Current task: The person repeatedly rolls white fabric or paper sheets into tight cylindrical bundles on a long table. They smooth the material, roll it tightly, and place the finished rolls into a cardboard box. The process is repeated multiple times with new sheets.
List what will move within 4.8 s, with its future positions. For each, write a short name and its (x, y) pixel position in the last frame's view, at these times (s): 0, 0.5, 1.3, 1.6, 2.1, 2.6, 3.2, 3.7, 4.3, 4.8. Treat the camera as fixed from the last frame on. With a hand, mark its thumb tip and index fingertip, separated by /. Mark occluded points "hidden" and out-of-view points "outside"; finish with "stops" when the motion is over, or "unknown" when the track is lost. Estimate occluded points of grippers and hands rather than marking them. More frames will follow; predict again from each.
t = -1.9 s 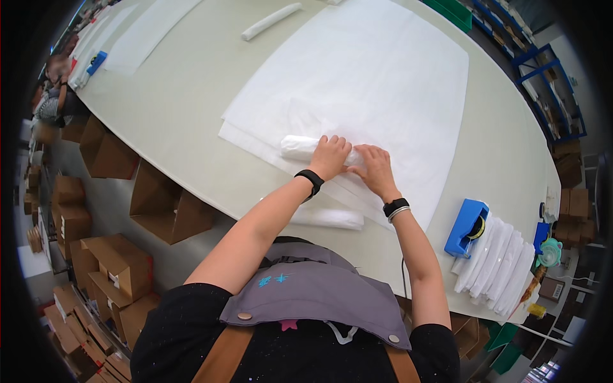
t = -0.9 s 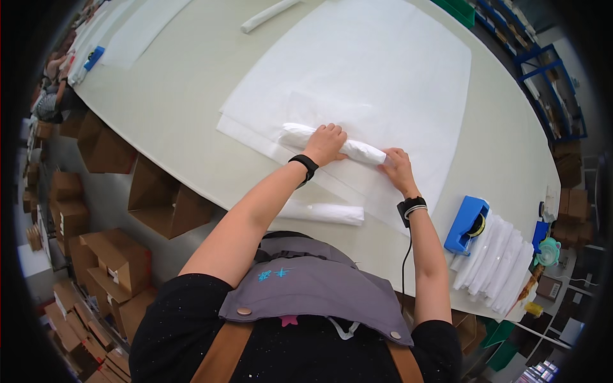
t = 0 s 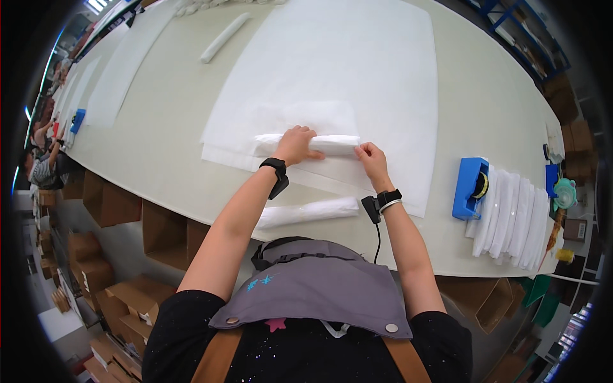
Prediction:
white sheet rolled into a bundle: (308, 145) (309, 150) (303, 148) (296, 150) (294, 148) (297, 142) (308, 141) (302, 166) (294, 165) (302, 161)
left hand: (322, 157)/(313, 138) (306, 162)/(297, 147) (312, 160)/(302, 145) (274, 163)/(270, 152) (310, 155)/(304, 141) (317, 156)/(315, 131) (315, 153)/(311, 137) (313, 175)/(306, 156) (281, 180)/(265, 166) (316, 171)/(303, 154)
right hand: (356, 147)/(357, 149) (322, 160)/(325, 144) (314, 160)/(317, 144) (318, 157)/(322, 143) (319, 156)/(322, 142) (320, 149)/(324, 136) (383, 137)/(386, 132) (316, 174)/(318, 162) (318, 168)/(322, 157) (318, 166)/(311, 152)

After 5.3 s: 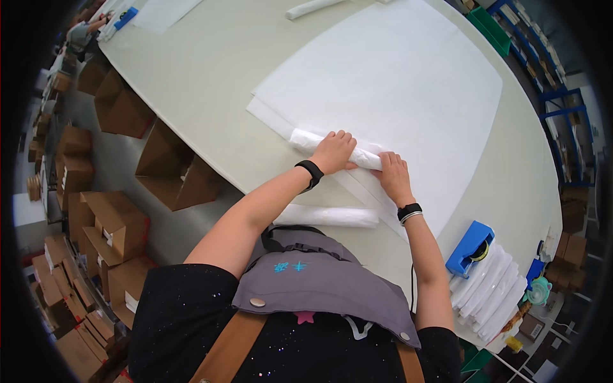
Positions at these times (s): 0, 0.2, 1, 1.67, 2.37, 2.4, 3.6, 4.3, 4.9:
white sheet rolled into a bundle: (343, 151) (343, 151) (341, 159) (348, 147) (344, 191) (344, 193) (352, 218) (348, 222) (348, 226)
left hand: (353, 165)/(348, 147) (353, 165)/(348, 146) (347, 173)/(344, 156) (347, 158)/(343, 142) (318, 198)/(323, 192) (310, 198)/(316, 193) (321, 236)/(343, 216) (324, 240)/(341, 221) (326, 243)/(340, 220)
right hand: (372, 168)/(377, 155) (387, 174)/(392, 162) (356, 172)/(355, 159) (355, 158)/(357, 142) (366, 211)/(357, 192) (370, 215)/(361, 198) (429, 242)/(434, 207) (404, 221)/(411, 208) (411, 230)/(420, 207)

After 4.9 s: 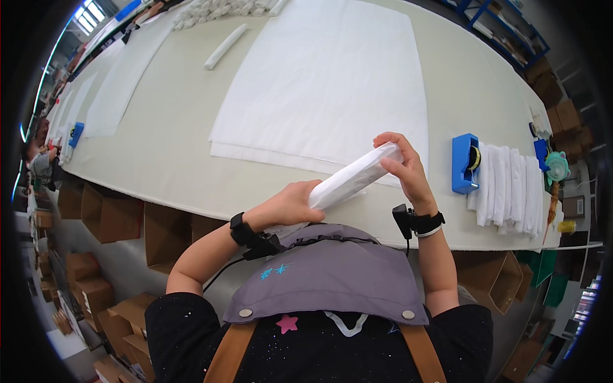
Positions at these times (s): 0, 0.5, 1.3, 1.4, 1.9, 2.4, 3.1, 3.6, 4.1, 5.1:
white sheet rolled into a bundle: (331, 191) (331, 191) (329, 193) (328, 193) (344, 182) (333, 185) (369, 189) (367, 210) (356, 202) (302, 174)
left hand: (322, 216)/(326, 194) (322, 217)/(325, 196) (307, 214)/(316, 192) (307, 212)/(318, 189) (250, 186)/(252, 182) (328, 207)/(328, 195) (368, 213)/(367, 196) (377, 232)/(374, 216) (348, 229)/(343, 209) (291, 201)/(287, 180)
right hand: (382, 161)/(379, 140) (374, 165)/(377, 150) (377, 156)/(380, 155) (362, 161)/(365, 147) (382, 197)/(370, 183) (378, 182)/(368, 170) (408, 176)/(402, 156) (404, 167)/(399, 165) (404, 159)/(400, 151) (376, 156)/(386, 149)

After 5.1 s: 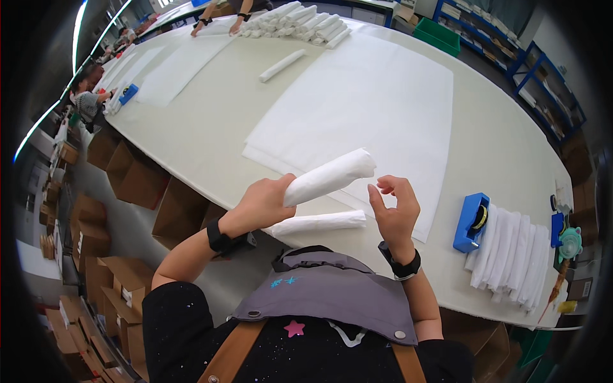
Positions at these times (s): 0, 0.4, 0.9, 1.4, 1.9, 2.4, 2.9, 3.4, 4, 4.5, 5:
white sheet rolled into a bundle: (306, 187) (306, 196) (339, 200) (331, 216) (303, 205) (299, 203) (302, 202) (310, 200) (318, 197) (315, 193) (313, 194)
piece of clear tape: hidden hidden hidden hidden hidden hidden (473, 246) (471, 246) (373, 218) (326, 196) hidden
left hand: (291, 206)/(293, 188) (298, 212)/(305, 191) (259, 201)/(274, 188) (331, 233)/(334, 227) (302, 225)/(302, 220) (300, 223)/(298, 216) (301, 223)/(300, 216) (309, 221)/(307, 214) (323, 212)/(323, 206) (321, 208)/(326, 201) (323, 206)/(327, 197)
right hand: (371, 185)/(381, 180) (332, 209)/(329, 163) (370, 213)/(361, 202) (377, 217)/(373, 205) (470, 227)/(470, 225) (473, 235)/(473, 238) (478, 240)/(478, 241) (468, 247)/(475, 250) (382, 211)/(386, 203) (326, 191)/(335, 186) (325, 189)/(338, 189)

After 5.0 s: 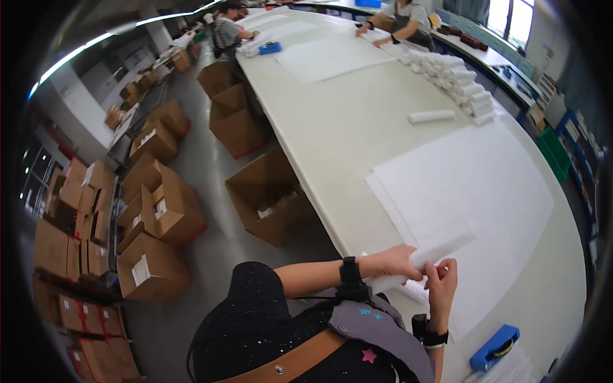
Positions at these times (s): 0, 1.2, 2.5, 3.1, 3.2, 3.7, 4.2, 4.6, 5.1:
white sheet rolled into a bundle: (418, 260) (441, 274) (434, 265) (413, 243) (412, 245) (412, 260) (494, 366) hidden hidden
left hand: (421, 276)/(425, 268) (433, 256)/(427, 295) (399, 229)/(413, 227) (421, 205)/(427, 211) (421, 204)/(426, 209) (419, 181)/(428, 197) (424, 267)/(421, 268) (396, 264)/(397, 248) (389, 261)/(389, 247)
right hand: (429, 263)/(437, 268) (434, 283)/(436, 274) (451, 299)/(475, 279) (391, 289)/(418, 265) (387, 290)/(409, 264) (392, 302)/(405, 279) (461, 381)/(470, 366) unknown

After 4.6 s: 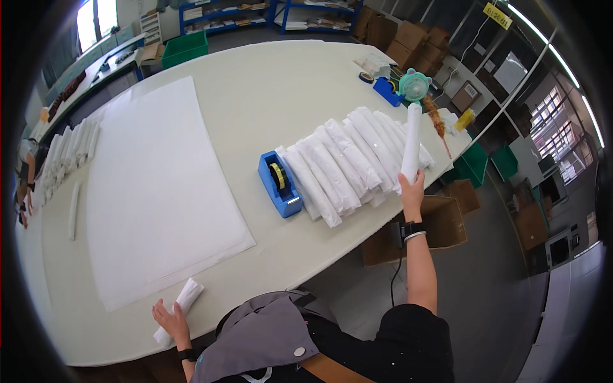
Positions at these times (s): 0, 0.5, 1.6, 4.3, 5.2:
white sheet rolled into a bundle: (411, 148) (423, 137) (382, 142) stops
left hand: (174, 303)/(160, 299) (174, 307)/(163, 304) (194, 316)/(165, 302) (128, 279)/(126, 275) (118, 269)/(117, 267)
right hand: (400, 176)/(417, 168) (434, 161)/(437, 148) (406, 137)/(405, 127) (202, 247)/(197, 241) (205, 221)/(197, 213)

